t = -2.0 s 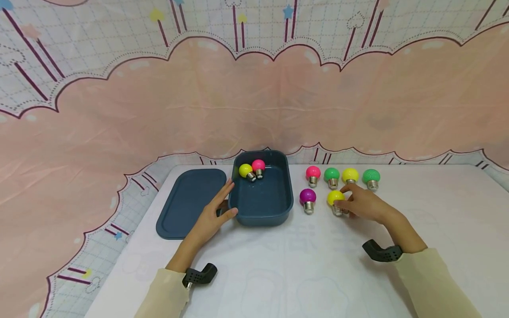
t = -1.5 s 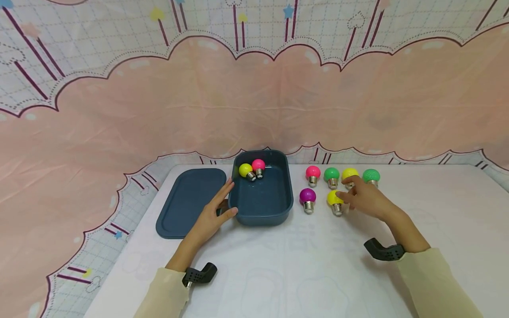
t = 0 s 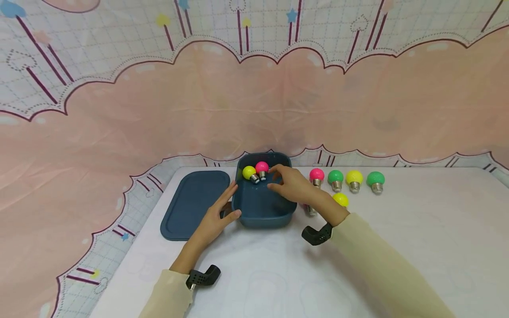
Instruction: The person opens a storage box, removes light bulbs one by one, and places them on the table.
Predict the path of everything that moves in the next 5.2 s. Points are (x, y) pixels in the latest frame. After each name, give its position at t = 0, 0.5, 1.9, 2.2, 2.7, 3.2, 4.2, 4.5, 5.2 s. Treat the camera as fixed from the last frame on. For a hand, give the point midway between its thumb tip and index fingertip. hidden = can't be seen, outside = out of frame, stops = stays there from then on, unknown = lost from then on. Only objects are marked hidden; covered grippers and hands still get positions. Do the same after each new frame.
pink light bulb: (262, 170) (262, 170) (260, 171) (262, 174) (262, 176) (262, 185) (265, 180) (281, 176) (321, 178)
right hand: (263, 179) (256, 181) (254, 176) (254, 176) (255, 177) (252, 187) (256, 180) (272, 176) (312, 178)

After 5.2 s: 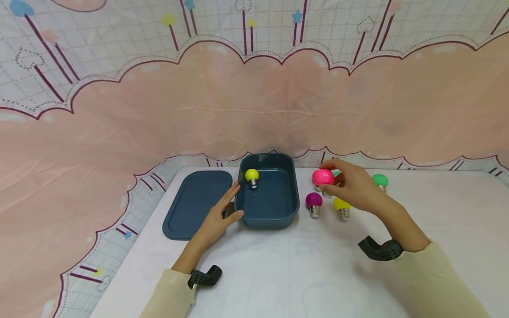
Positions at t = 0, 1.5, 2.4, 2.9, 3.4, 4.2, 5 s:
pink light bulb: (324, 180) (384, 193) (367, 208) stops
right hand: (316, 180) (372, 188) (356, 203) (356, 203) (357, 203) (361, 195) (338, 180)

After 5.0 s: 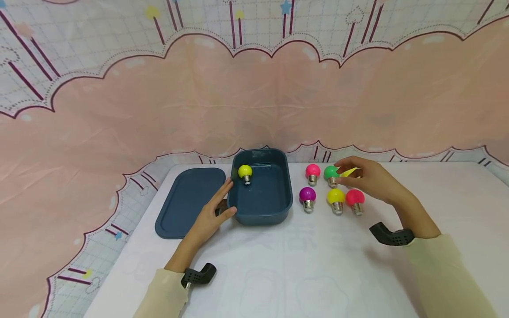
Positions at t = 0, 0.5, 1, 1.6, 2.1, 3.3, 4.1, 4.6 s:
yellow light bulb: (245, 174) (245, 174) (245, 174) (245, 174) (245, 174) (244, 175) (244, 187) (246, 183)
right hand: (330, 175) (301, 173) (274, 179) (248, 179) (240, 179) (238, 176) (234, 183) (237, 179)

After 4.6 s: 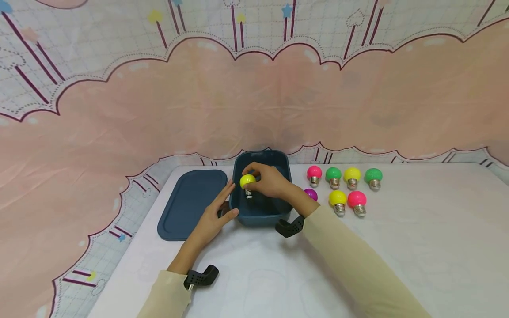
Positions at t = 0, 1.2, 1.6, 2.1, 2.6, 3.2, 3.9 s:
yellow light bulb: (248, 185) (316, 180) (345, 182) (374, 186) (385, 199) stops
right hand: (239, 181) (307, 176) (335, 176) (363, 182) (372, 194) (372, 198) (376, 195)

